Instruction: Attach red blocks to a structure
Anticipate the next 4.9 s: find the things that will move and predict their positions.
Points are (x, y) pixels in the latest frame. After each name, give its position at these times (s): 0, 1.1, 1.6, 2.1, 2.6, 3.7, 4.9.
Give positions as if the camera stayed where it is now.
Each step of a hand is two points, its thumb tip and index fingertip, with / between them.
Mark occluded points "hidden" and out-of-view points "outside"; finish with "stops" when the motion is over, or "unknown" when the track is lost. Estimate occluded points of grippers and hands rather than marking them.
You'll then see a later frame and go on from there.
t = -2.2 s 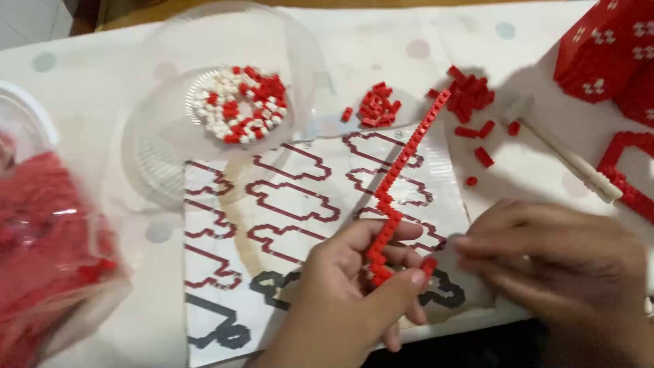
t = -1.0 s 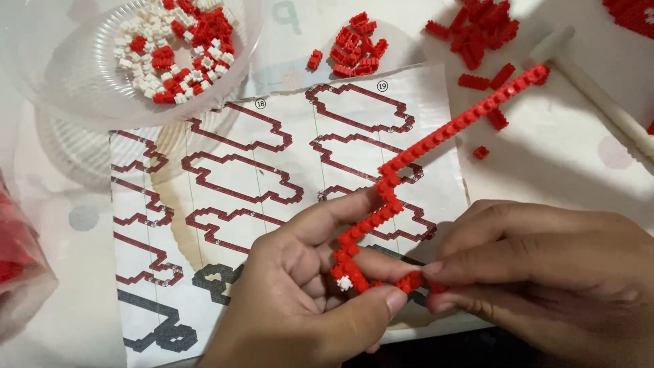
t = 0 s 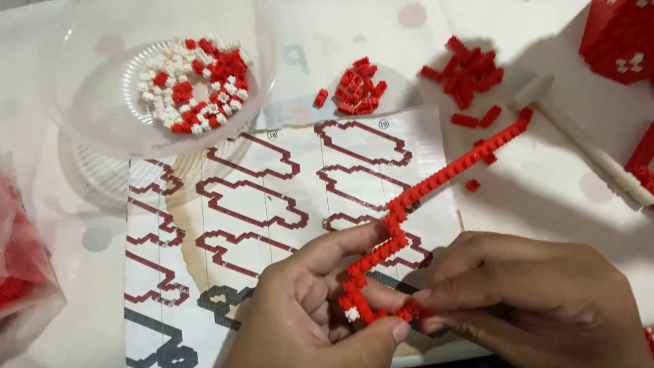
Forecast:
long bent red block structure: (395, 210) (403, 220) (400, 211) (397, 204) (407, 205) (414, 209) (416, 217)
red block: (419, 310) (417, 321) (416, 308) (439, 309) (434, 309) (432, 313) (432, 314)
left hand: (407, 321)/(384, 230) (416, 337)/(395, 236) (411, 316)/(390, 225) (405, 310)/(391, 230) (409, 312)/(395, 227) (410, 314)/(401, 227) (425, 328)/(409, 234)
right hand: (419, 325)/(416, 308) (420, 324)/(433, 331) (415, 314)/(413, 298) (443, 321)/(427, 296) (433, 327)/(433, 306) (434, 331)/(433, 311) (441, 327)/(430, 302)

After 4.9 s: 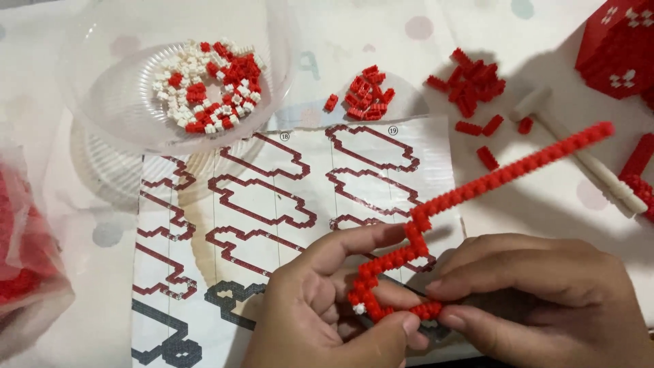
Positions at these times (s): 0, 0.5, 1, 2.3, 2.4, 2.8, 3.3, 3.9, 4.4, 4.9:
long bent red block structure: (418, 216) (415, 208) (310, 242) (285, 234) (287, 233) (296, 235) (289, 231) (280, 224) stops
red block: (432, 309) (429, 304) (400, 301) (382, 283) (377, 286) (379, 298) (374, 294) (371, 269) (372, 258) (373, 265)
left hand: (427, 321)/(411, 233) (421, 318)/(405, 232) (422, 313)/(397, 235) (365, 313)/(347, 263) (370, 303)/(346, 268) (376, 304)/(357, 271) (368, 298)/(354, 272) (321, 282)/(335, 247) (304, 279)/(333, 238) (355, 297)/(340, 242)
right hand: (441, 321)/(431, 297) (447, 315)/(433, 293) (503, 266)/(496, 235) (460, 260)/(467, 216) (457, 262)/(463, 213) (481, 236)/(469, 203) (438, 292)/(433, 293) (452, 305)/(436, 302) (450, 303)/(435, 302) (441, 306)/(434, 306)

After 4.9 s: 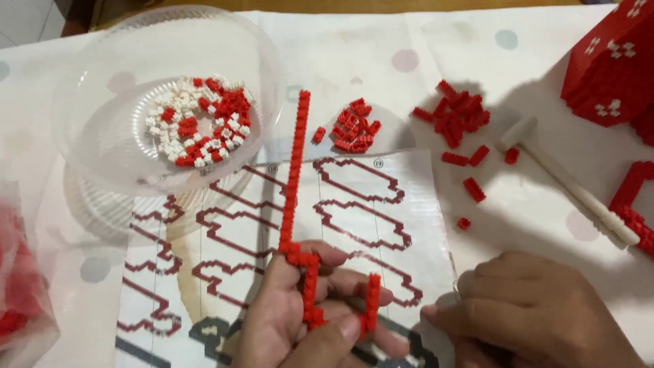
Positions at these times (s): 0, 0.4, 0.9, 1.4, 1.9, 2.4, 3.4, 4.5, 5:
long bent red block structure: (287, 244) (291, 242) (291, 241) (294, 241) (291, 240) (290, 240) (304, 244) (319, 250) (320, 249)
red block: (374, 285) (378, 283) (378, 280) (379, 281) (374, 283) (373, 280) (388, 290) (399, 299) (398, 297)
long red block: (473, 189) (473, 189) (473, 189) (473, 189) (473, 189) (473, 192) (440, 283) (410, 288) (409, 287)
left hand: (357, 316)/(343, 263) (357, 319)/(346, 265) (361, 311)/(346, 263) (359, 314)/(347, 264) (374, 301)/(353, 260) (374, 294)/(350, 253) (387, 296)/(361, 258) (394, 291)/(364, 256) (393, 290)/(361, 256)
right hand: (438, 325)/(432, 325) (445, 297)/(426, 296) (456, 300)/(432, 301) (443, 292)/(424, 295) (435, 300)/(421, 300) (437, 289)/(422, 288) (439, 318)/(422, 316) (434, 308)/(416, 303) (445, 300)/(426, 295)

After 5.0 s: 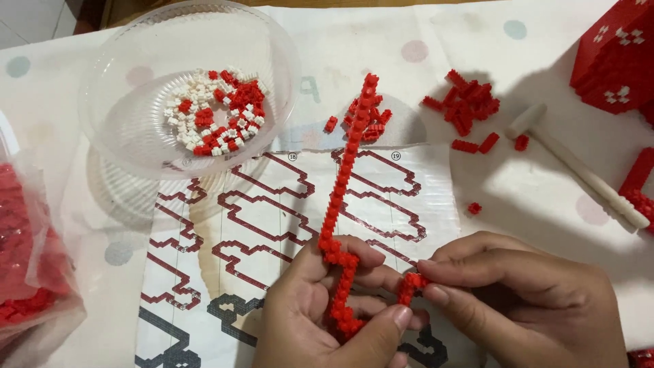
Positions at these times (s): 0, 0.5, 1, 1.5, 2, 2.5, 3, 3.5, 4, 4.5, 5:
long bent red block structure: (326, 241) (326, 243) (333, 244) (335, 248) (312, 231) (298, 252) (310, 250) (307, 251) (300, 248) (304, 250) (302, 260)
red block: (407, 290) (407, 290) (411, 290) (414, 290) (398, 277) (398, 290) (403, 287) (399, 286) (390, 283) (395, 285) (398, 286)
long red block: (417, 280) (418, 279) (421, 280) (422, 279) (414, 267) (416, 278) (420, 275) (415, 275) (408, 271) (413, 273) (416, 273)
short red block: (521, 142) (521, 142) (521, 142) (521, 142) (521, 142) (521, 142) (521, 142) (526, 140) (530, 179) (547, 211) (501, 241)
left hand: (401, 283)/(368, 249) (405, 283)/(371, 248) (403, 284)/(368, 250) (410, 284)/(372, 252) (397, 297)/(363, 270) (401, 315)/(355, 289) (402, 309)/(367, 278) (401, 306)/(366, 276) (389, 307)/(356, 273) (397, 308)/(348, 288) (404, 307)/(358, 297)
right hand: (457, 292)/(437, 288) (471, 283)/(450, 279) (489, 271)/(465, 270) (507, 258)/(480, 258) (553, 236)/(524, 241) (583, 239)/(547, 248) (531, 221)/(532, 187) (503, 223)/(511, 145) (522, 193)/(541, 154) (555, 218)/(564, 199) (501, 259)/(505, 225)

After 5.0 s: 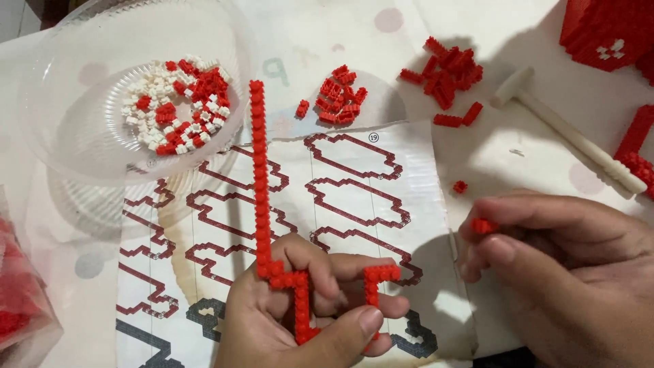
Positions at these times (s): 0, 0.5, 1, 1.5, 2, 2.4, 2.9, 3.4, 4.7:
long bent red block structure: (266, 266) (264, 262) (264, 263) (262, 264) (262, 264) (266, 271) (264, 272) (273, 272) (278, 274)
short red block: (482, 226) (482, 214) (490, 215) (494, 218) (489, 222) (421, 269) (410, 265) (403, 274) (403, 274)
left hand: (377, 307)/(328, 299) (372, 307)/(331, 293) (372, 307)/(323, 307) (371, 305)/(316, 314) (371, 303)/(317, 310) (379, 310)/(322, 323) (374, 311)/(325, 314) (378, 310)/(325, 324) (384, 314)/(333, 321)
right hand: (483, 246)/(486, 208) (492, 225)/(486, 196) (505, 227)/(492, 200) (515, 229)/(499, 201) (507, 234)/(498, 206) (431, 283)/(426, 259) (419, 280)/(413, 252) (415, 288)/(406, 272) (414, 283)/(407, 263)

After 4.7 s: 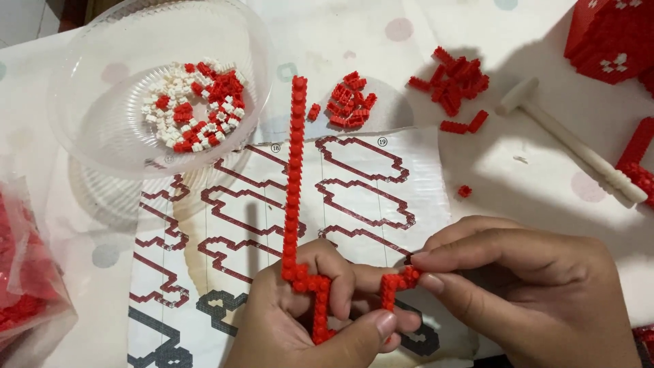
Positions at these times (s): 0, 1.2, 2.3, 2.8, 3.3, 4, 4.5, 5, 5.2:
long bent red block structure: (290, 269) (291, 273) (291, 273) (277, 253) (279, 251) (283, 249) (291, 266) (282, 268) (283, 273)
red block: (388, 292) (390, 298) (391, 301) (378, 278) (381, 276) (383, 276) (389, 274) (384, 275) (382, 277)
long red block: (399, 281) (400, 288) (402, 292) (389, 265) (391, 264) (393, 263) (398, 261) (393, 261) (391, 263)
short red block: (412, 274) (415, 279) (415, 283) (406, 255) (408, 252) (410, 252) (416, 248) (410, 248) (407, 249)
left hand: (393, 311)/(343, 316) (394, 317)/(340, 322) (390, 320)/(336, 324) (378, 302)/(335, 296) (380, 297)/(341, 292) (385, 296)/(367, 269) (404, 300)/(395, 232) (392, 303)/(381, 225) (390, 304)/(388, 230)
right hand: (422, 283)/(415, 263) (426, 293)/(418, 275) (425, 288)/(436, 291) (552, 206)/(516, 230) (556, 205)/(525, 235) (536, 220)/(509, 235) (479, 238)/(470, 184) (486, 263)/(494, 239) (473, 278)/(478, 256)

